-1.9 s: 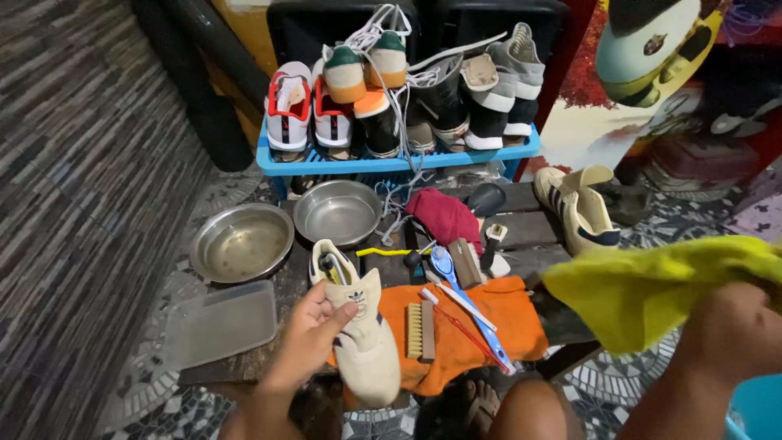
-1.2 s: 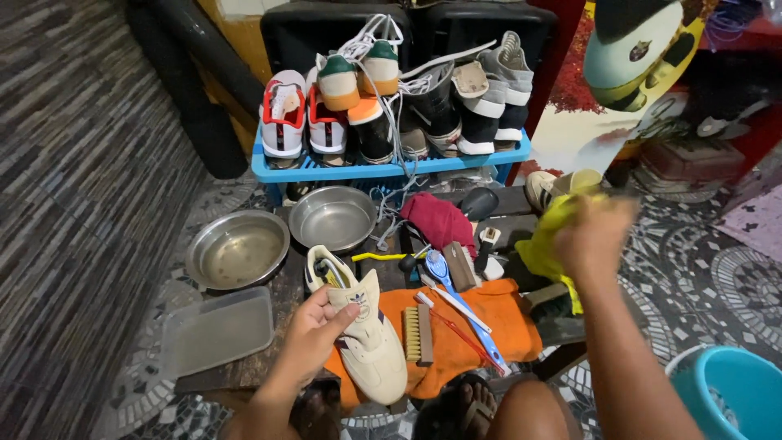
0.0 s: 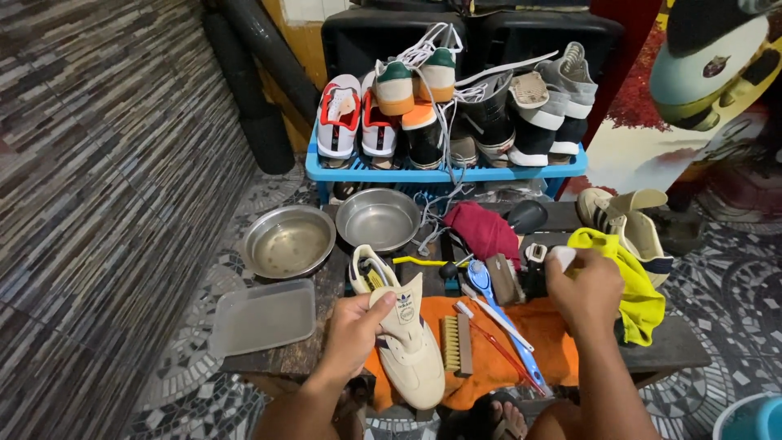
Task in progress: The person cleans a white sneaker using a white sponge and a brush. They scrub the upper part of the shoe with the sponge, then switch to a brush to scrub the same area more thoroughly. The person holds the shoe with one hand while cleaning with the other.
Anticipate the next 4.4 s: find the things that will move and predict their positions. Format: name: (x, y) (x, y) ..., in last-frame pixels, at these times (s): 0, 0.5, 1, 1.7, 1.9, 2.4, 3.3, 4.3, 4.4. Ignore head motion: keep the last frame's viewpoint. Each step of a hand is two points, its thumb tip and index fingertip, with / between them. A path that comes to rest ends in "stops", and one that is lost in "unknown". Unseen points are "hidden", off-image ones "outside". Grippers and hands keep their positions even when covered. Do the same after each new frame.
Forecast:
small white sponge: (561, 257) (450, 296) (426, 296) (443, 296) (433, 300) (412, 299) (424, 279) (412, 290) (425, 276)
left hand: (394, 298)/(406, 308) (395, 300)/(404, 303) (386, 299)/(404, 301) (396, 300)/(413, 290) (416, 313)/(412, 293) (405, 310)/(417, 295) (407, 307)/(406, 279) (403, 305)/(414, 285) (409, 306)/(414, 281)
right hand: (554, 257)/(569, 262) (446, 308)/(452, 285) (420, 309)/(429, 282) (437, 300)/(439, 299) (430, 304)/(431, 300) (406, 307)/(409, 297) (419, 285)/(421, 283) (408, 297)/(408, 286) (422, 287)/(424, 281)

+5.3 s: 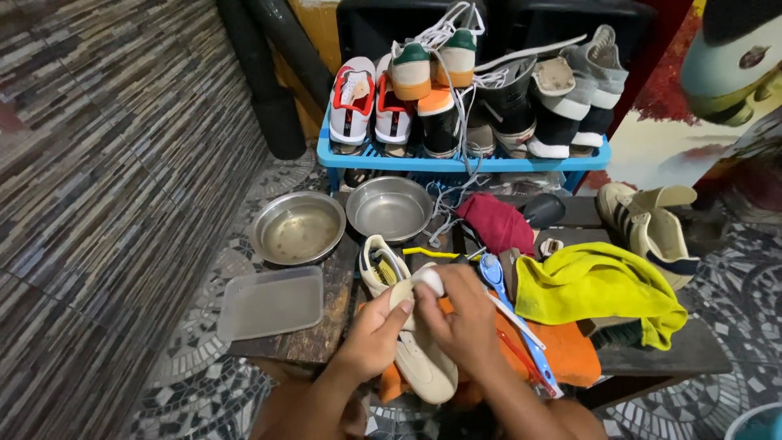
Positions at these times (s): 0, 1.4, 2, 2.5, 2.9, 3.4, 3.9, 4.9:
off-white sneaker with navy stripes: (412, 328) (417, 353) (418, 359) (416, 328) (411, 360) (416, 326) (423, 343) (423, 326)
small white sponge: (429, 281) (415, 287) (413, 291) (436, 275) (407, 294) (435, 273) (424, 283) (448, 266)
left hand: (411, 299)/(426, 285) (410, 315)/(411, 325) (416, 315)/(419, 327) (412, 297)/(425, 279) (413, 308)/(425, 288) (416, 295)/(429, 277) (429, 294)/(435, 263) (424, 290)/(433, 263)
right hand: (420, 286)/(423, 276) (408, 295)/(412, 289) (403, 299)/(407, 287) (430, 280)/(434, 274) (403, 301)/(407, 288) (432, 277)/(434, 271) (417, 287)/(422, 281) (443, 272)/(445, 264)

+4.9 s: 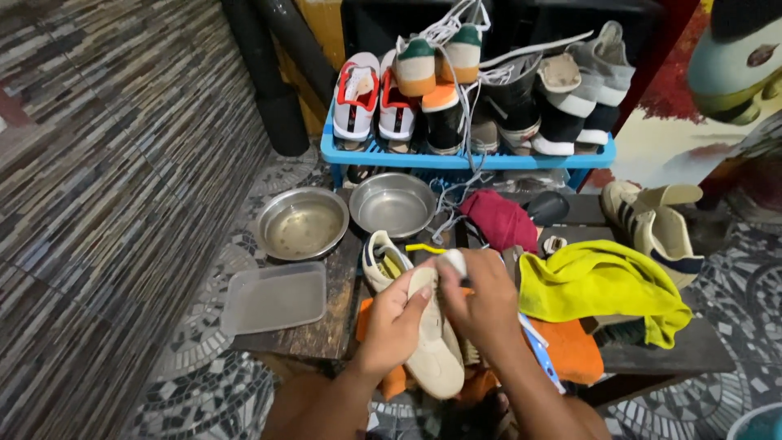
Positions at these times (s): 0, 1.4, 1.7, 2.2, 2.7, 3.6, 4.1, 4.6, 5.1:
small white sponge: (452, 262) (446, 273) (458, 270) (445, 282) (424, 299) (434, 297) (454, 282) (447, 283) (430, 290)
left hand: (428, 285)/(437, 258) (409, 278)/(430, 259) (409, 279)/(429, 261) (412, 272)/(439, 261) (411, 275)/(435, 265) (412, 274)/(437, 262) (408, 273)/(433, 261) (413, 275)/(439, 262) (431, 305)/(439, 266)
right hand: (447, 268)/(450, 260) (436, 280)/(446, 273) (448, 276)/(453, 271) (453, 292)/(448, 270) (432, 301)/(422, 284) (436, 300)/(429, 301) (462, 289)/(455, 271) (447, 288)/(447, 272) (435, 296)/(432, 278)

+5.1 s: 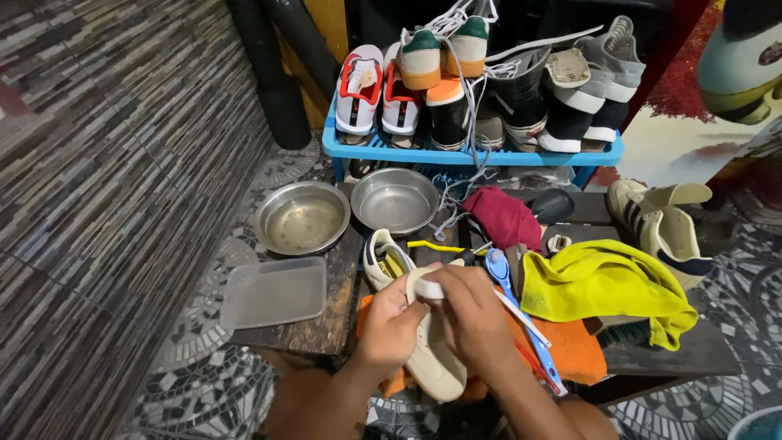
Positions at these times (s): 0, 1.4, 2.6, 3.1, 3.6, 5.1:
off-white sneaker with navy stripes: (428, 328) (433, 351) (438, 333) (437, 359) (440, 332) (438, 335)
small white sponge: (429, 288) (437, 280) (453, 279) (438, 281) (458, 268) (458, 276)
right hand: (435, 295)/(432, 276) (432, 284)/(440, 271) (444, 281)/(452, 271) (427, 284)/(436, 269) (451, 273)/(461, 263) (447, 280)/(455, 271)

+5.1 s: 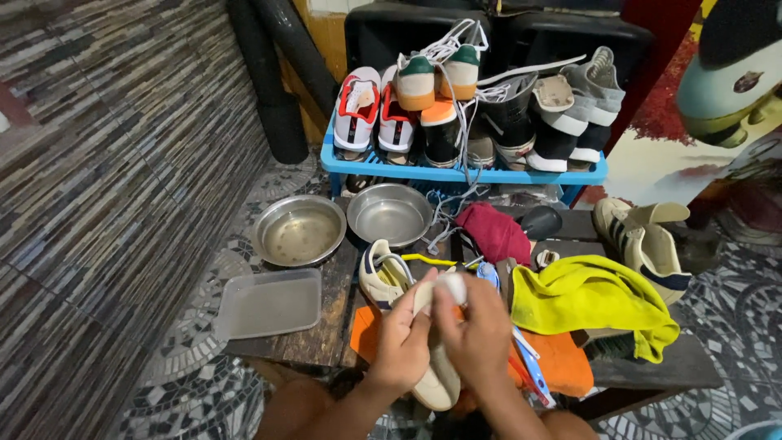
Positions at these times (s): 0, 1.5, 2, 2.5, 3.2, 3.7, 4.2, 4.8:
off-white sneaker with navy stripes: (431, 345) (429, 360) (432, 337) (429, 355) (432, 338) (426, 334) stops
small white sponge: (451, 287) (432, 294) (457, 284) (432, 291) (451, 283) (467, 286) (457, 280) (456, 277)
right hand: (441, 291)/(448, 282) (421, 301)/(430, 285) (448, 286)/(457, 277) (424, 298)/(431, 284) (443, 288)/(451, 280) (460, 289)/(463, 283) (453, 283)/(457, 275) (448, 279)/(455, 271)

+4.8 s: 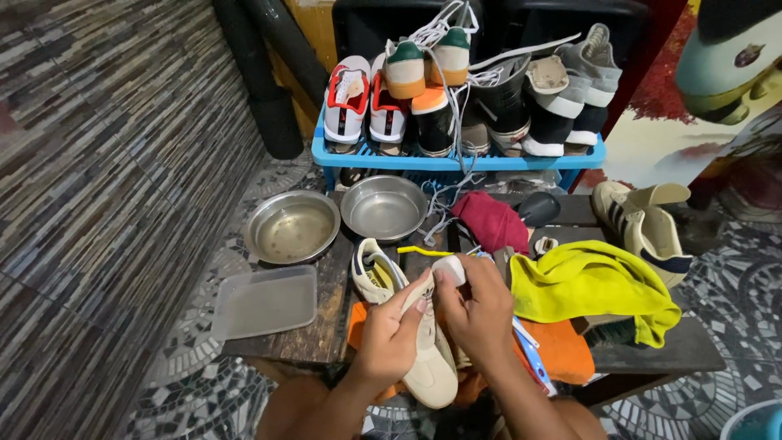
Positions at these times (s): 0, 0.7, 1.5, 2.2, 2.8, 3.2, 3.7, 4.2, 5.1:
off-white sneaker with navy stripes: (423, 329) (416, 327) (416, 323) (409, 325) (408, 335) (413, 321) stops
small white sponge: (450, 270) (468, 272) (441, 279) (424, 291) (412, 303) (431, 291) (416, 308) (433, 297) (445, 287)
left hand: (423, 300)/(430, 272) (419, 296)/(431, 270) (409, 290)/(423, 269) (401, 287)/(420, 266) (400, 280)/(423, 265) (405, 279)/(428, 264) (404, 280)/(421, 268) stops
right hand: (442, 273)/(449, 264) (462, 277)/(466, 267) (433, 285)/(438, 279) (415, 296)/(418, 288) (408, 309)/(407, 297) (425, 299)/(432, 286) (420, 315)/(414, 295) (446, 304)/(430, 294) (445, 297)/(444, 275)

